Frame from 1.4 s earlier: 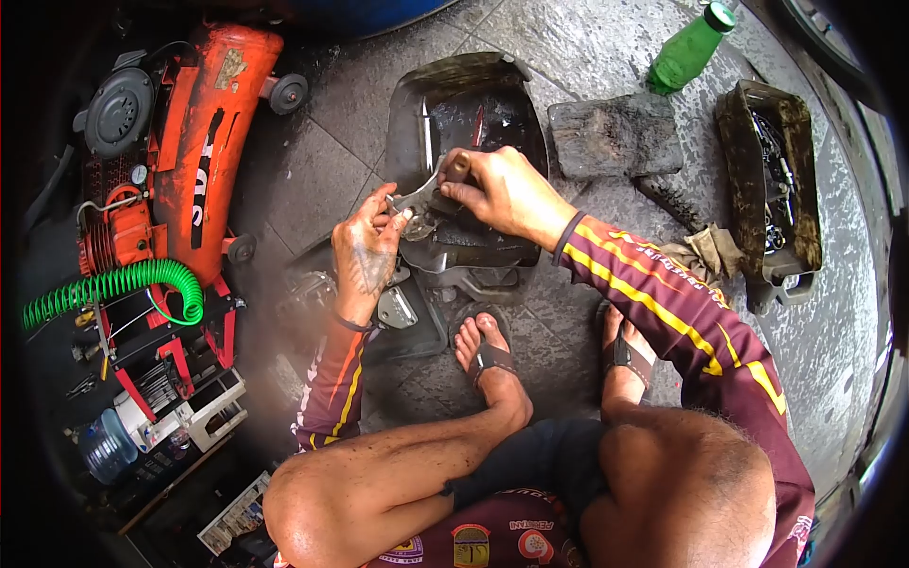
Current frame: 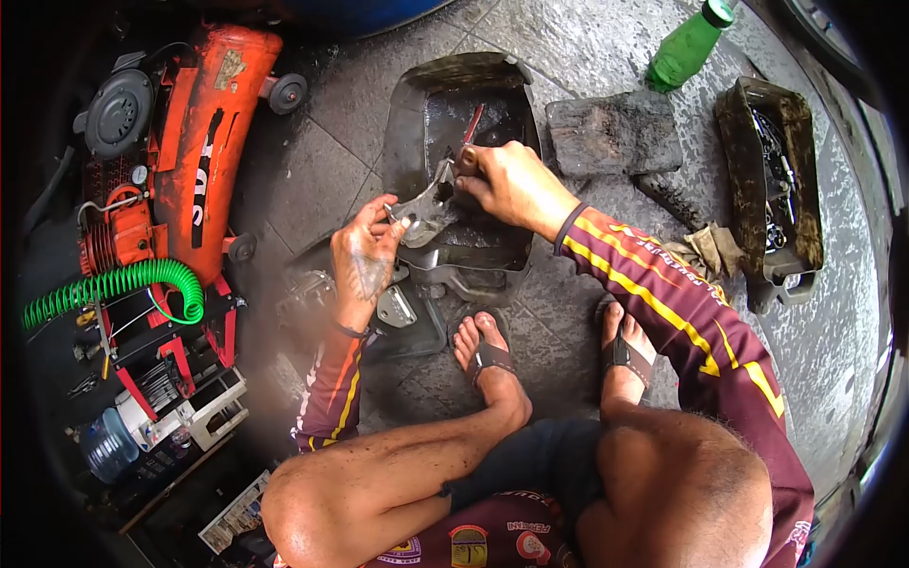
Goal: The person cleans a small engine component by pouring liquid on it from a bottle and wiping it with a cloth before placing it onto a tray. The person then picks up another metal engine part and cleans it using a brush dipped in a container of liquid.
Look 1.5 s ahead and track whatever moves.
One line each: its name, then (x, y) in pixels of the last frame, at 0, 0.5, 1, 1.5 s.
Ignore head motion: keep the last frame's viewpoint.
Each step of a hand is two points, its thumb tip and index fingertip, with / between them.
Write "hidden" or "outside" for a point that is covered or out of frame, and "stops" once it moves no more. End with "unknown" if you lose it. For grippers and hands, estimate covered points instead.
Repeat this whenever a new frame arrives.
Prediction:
small red-handled brush: (466, 142) (468, 142) (459, 148) (452, 160)
right hand: (462, 180)/(467, 169) (474, 148)/(476, 135) (458, 156)/(466, 147) (445, 176)/(451, 167)

